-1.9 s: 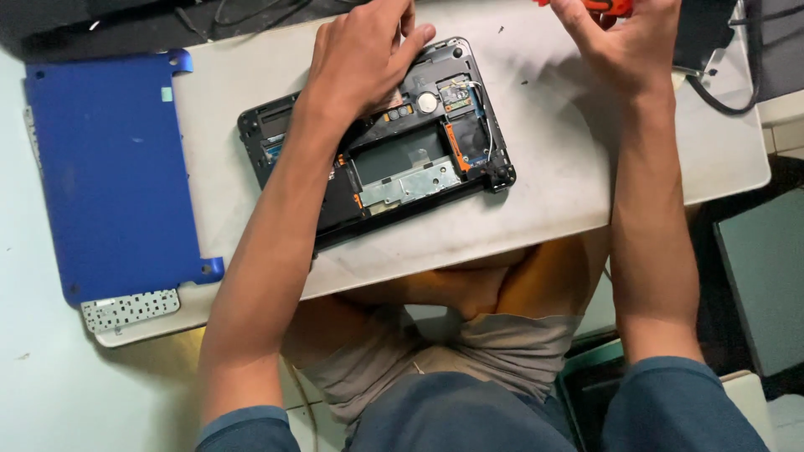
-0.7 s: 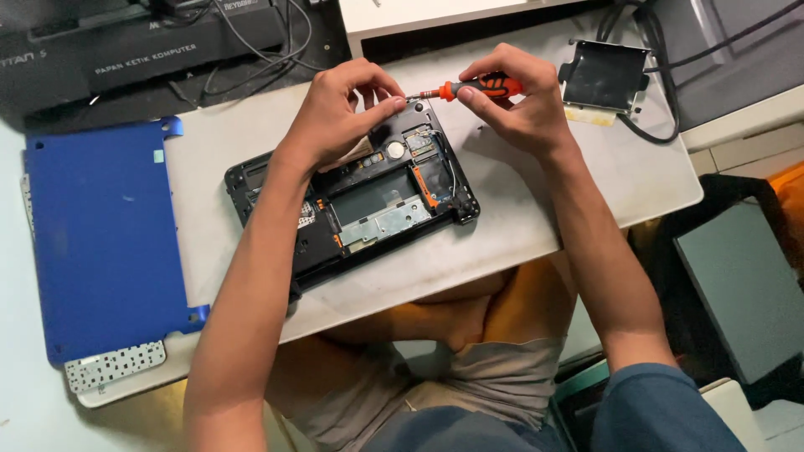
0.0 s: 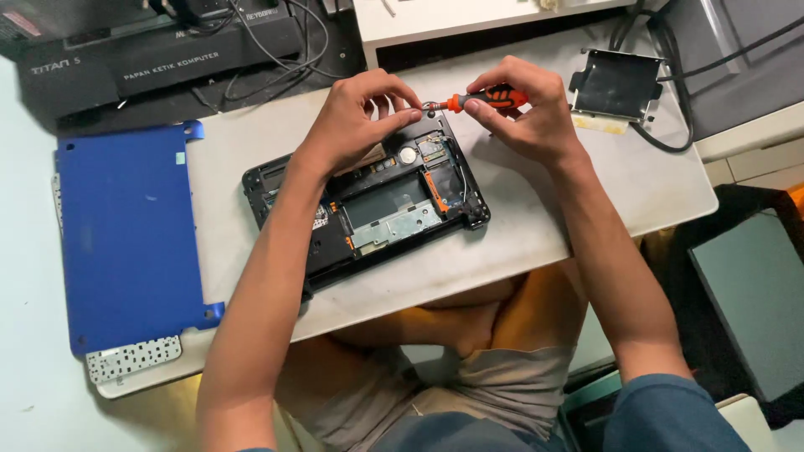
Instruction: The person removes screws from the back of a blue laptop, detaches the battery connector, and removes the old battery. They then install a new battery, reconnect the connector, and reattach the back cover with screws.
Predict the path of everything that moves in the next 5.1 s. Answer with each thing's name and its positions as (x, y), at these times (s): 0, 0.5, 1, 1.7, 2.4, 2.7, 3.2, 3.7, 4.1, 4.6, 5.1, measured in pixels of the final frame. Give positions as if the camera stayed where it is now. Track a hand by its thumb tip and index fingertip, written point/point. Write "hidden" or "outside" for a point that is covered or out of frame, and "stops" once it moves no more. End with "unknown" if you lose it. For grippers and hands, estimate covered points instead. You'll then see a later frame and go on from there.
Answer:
orange and black screwdriver: (485, 99) (487, 99) (473, 99) (474, 113) (476, 116) (473, 119) (464, 117) (422, 124) (419, 170) (420, 149) (446, 167)
left hand: (420, 114)/(417, 113) (418, 115)/(416, 112) (416, 112)/(413, 113) (426, 106)/(420, 107) (413, 127)/(411, 121) (415, 126)/(412, 121) (416, 126)/(410, 122) (373, 106)/(403, 104) (363, 119)/(386, 127) (308, 160)/(313, 168) (324, 153)/(317, 157)
right hand: (465, 101)/(473, 94) (468, 100)/(474, 94) (463, 104)/(466, 95) (457, 112)/(471, 93) (464, 115)/(470, 108) (459, 120)/(466, 112) (457, 123)/(459, 92) (420, 121)/(440, 105) (396, 129)/(448, 139) (398, 141)/(415, 115) (407, 139)/(480, 146)

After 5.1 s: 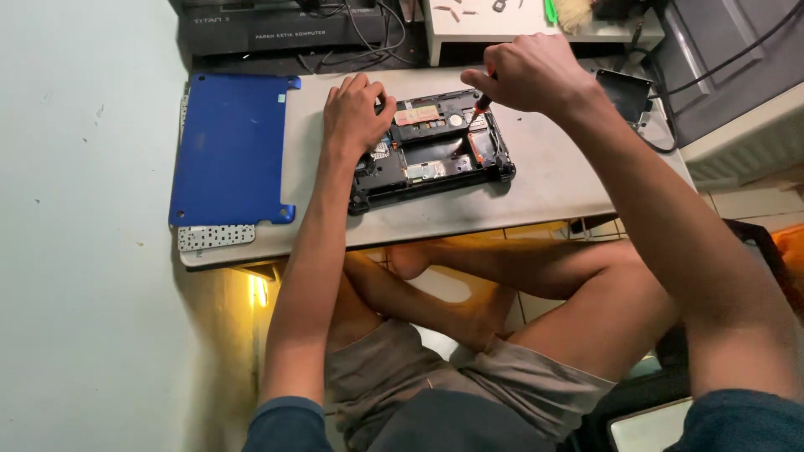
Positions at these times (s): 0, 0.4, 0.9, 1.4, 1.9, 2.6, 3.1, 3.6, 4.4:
orange and black screwdriver: (484, 100) (476, 98) (462, 74) (465, 68) (469, 62) (466, 90) (468, 85) (468, 83) (559, 111)
left hand: (390, 95)/(382, 102) (392, 98)/(382, 103) (447, 120)/(441, 97) (473, 119)/(458, 117) (466, 111)/(469, 109) (445, 88)/(462, 93) (451, 101)/(467, 101) (449, 101)/(458, 100) (426, 139)/(444, 83)
right hand: (460, 73)/(510, 87) (448, 68)/(506, 89) (446, 77)/(460, 66) (442, 62)/(481, 71) (439, 70)/(458, 50) (466, 78)/(484, 80) (475, 89)/(474, 91) (464, 89)/(485, 88) (546, 111)/(550, 105)

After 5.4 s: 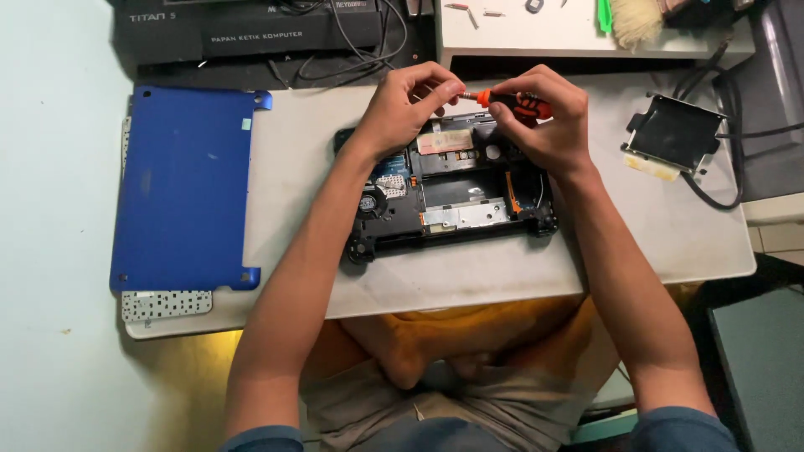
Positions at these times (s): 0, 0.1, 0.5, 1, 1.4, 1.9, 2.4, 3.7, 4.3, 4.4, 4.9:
left hand: (460, 85)/(463, 94) (462, 84)/(470, 81) (457, 85)/(459, 93) (458, 87)/(462, 96) (468, 93)/(469, 86) (454, 86)/(458, 92) (455, 82)/(453, 80) (459, 99)/(456, 98) stops
right hand: (491, 101)/(496, 93) (493, 98)/(497, 87) (506, 94)/(510, 86) (499, 99)/(502, 90) (497, 101)/(503, 90) (505, 94)/(510, 86) (505, 94)/(510, 86) (508, 99)/(508, 96) stops

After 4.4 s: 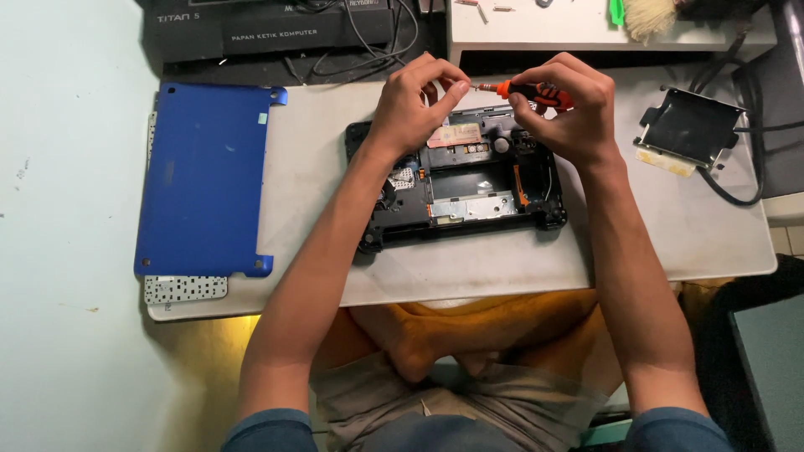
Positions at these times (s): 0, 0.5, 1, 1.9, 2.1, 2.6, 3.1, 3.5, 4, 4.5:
orange and black screwdriver: (529, 92) (529, 91) (525, 91) (518, 94) (526, 93) (621, 67) (605, 74) (596, 76) (555, 44) (553, 43)
left hand: (466, 84)/(467, 90) (465, 79)/(468, 87) (459, 77)/(466, 86) (460, 75)/(466, 75) (467, 76)/(472, 58) (480, 128)/(481, 114) (481, 130)/(479, 114) (481, 129)/(480, 113) (482, 128)/(480, 110) (552, 99)/(531, 87)
right hand: (514, 91)/(516, 86) (517, 88)/(515, 84) (509, 91)/(511, 83) (499, 92)/(503, 81) (511, 87)/(524, 71) (606, 49)/(613, 59) (593, 57)/(599, 71) (584, 59)/(595, 72) (552, 29)/(563, 26) (544, 28)/(539, 12)

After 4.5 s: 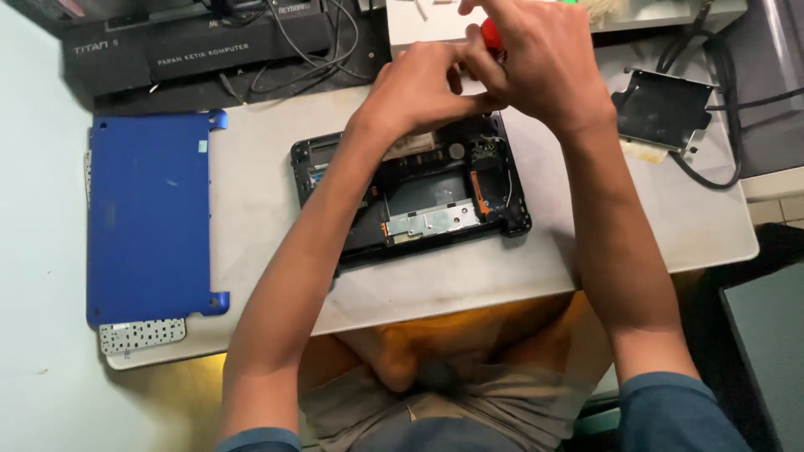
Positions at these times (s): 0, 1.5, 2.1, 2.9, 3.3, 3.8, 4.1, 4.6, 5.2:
orange and black screwdriver: (491, 44) (504, 53) (507, 47) (499, 41) (512, 50) (483, 47) (497, 57) (493, 51) (501, 49)
left hand: (499, 102)/(479, 89) (493, 83)/(490, 70) (500, 81)/(503, 71) (496, 81)/(485, 78) (500, 88)/(491, 79) (500, 85)/(479, 87) (492, 96)/(487, 84) (497, 92)/(488, 86) (499, 94)/(491, 72)
right hand: (478, 29)/(472, 11) (460, 49)/(503, 33) (485, 47)/(483, 9) (485, 42)/(492, 12) (483, 46)/(497, 23) (466, 46)/(499, 36) (477, 49)/(488, 49) (476, 49)/(519, 40) (465, 45)/(501, 32)

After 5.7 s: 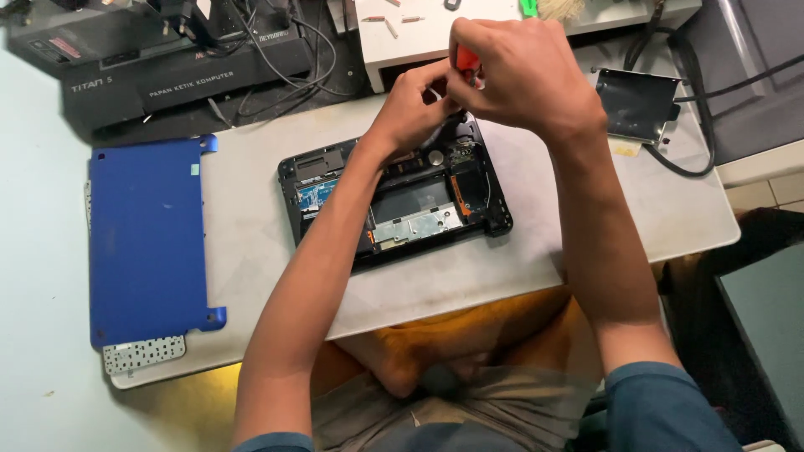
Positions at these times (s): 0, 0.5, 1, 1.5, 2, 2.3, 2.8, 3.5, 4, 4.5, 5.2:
orange and black screwdriver: (466, 65) (462, 69) (465, 62) (465, 59) (461, 57) (463, 61) (487, 50) (434, 75) (440, 79) (420, 103) (425, 101)
opened black laptop body: (393, 192) (393, 192) (393, 192) (393, 192) (393, 192) (393, 192) (393, 192) (393, 192) (408, 198) stops
left hand: (469, 95)/(470, 94) (449, 100)/(461, 100) (457, 98)/(467, 99) (463, 100)/(468, 100) (462, 102)/(464, 102) (459, 105)/(465, 101) (462, 93)/(463, 95) (383, 99)/(386, 97) (397, 77)/(396, 71) (368, 105)/(360, 99) (370, 107)/(371, 100)
right hand: (453, 68)/(475, 63) (452, 80)/(483, 63) (459, 67)/(487, 56) (459, 66)/(486, 53) (453, 66)/(483, 50) (455, 71)/(481, 58) (475, 43)/(488, 46) (420, 71)/(436, 65) (447, 86)/(433, 72) (430, 108)/(411, 101) (434, 109)/(414, 101)

